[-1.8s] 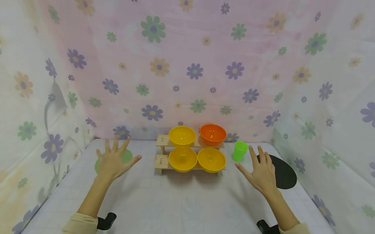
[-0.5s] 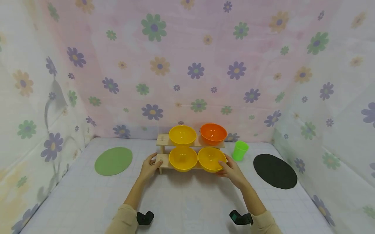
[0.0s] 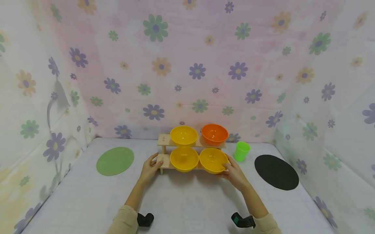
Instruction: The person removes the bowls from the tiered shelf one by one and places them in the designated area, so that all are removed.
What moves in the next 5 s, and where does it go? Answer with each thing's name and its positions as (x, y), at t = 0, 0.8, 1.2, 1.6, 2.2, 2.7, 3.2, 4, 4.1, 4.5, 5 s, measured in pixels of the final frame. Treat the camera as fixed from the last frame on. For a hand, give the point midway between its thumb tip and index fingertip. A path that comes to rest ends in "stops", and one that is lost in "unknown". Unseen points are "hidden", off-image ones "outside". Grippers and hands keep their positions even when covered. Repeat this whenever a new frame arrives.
yellow bowl: (213, 161) (213, 179) (197, 188) (183, 191) (168, 195) (163, 196) stops
right hand: (228, 159) (226, 177) (210, 186) (196, 188) (181, 189) (175, 190) (185, 185) (203, 156) (201, 155) (197, 156) (200, 158)

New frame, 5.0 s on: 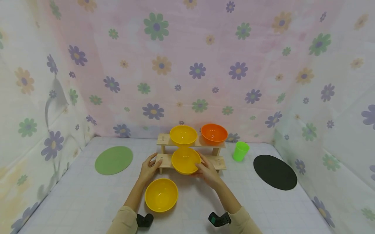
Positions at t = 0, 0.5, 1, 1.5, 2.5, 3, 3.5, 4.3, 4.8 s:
yellow bowl: (186, 161) (192, 169) (194, 181) (195, 190) stops
right hand: (199, 158) (204, 165) (207, 177) (207, 185) (205, 187) (206, 187) (219, 169) (230, 138) (227, 135)

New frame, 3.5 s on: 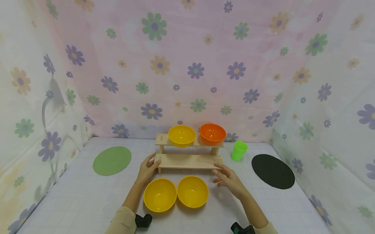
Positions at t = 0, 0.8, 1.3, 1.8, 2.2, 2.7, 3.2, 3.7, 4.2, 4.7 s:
orange bowl: (213, 135) (213, 135) (212, 134) (213, 134) (213, 136) (215, 143) (218, 155) (221, 171) (225, 181) (224, 189)
right hand: (218, 169) (229, 138) (226, 134) (224, 132) (226, 136) (229, 142) (232, 153) (235, 168) (237, 178) (236, 184)

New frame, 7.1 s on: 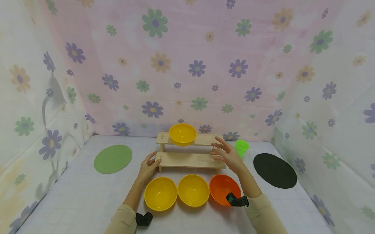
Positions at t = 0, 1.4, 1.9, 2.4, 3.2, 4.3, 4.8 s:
yellow bowl: (183, 135) (183, 135) (182, 136) (187, 139) (206, 158) (246, 175) (256, 181)
right hand: (219, 143) (196, 132) (194, 132) (199, 137) (218, 154) (259, 172) (269, 180)

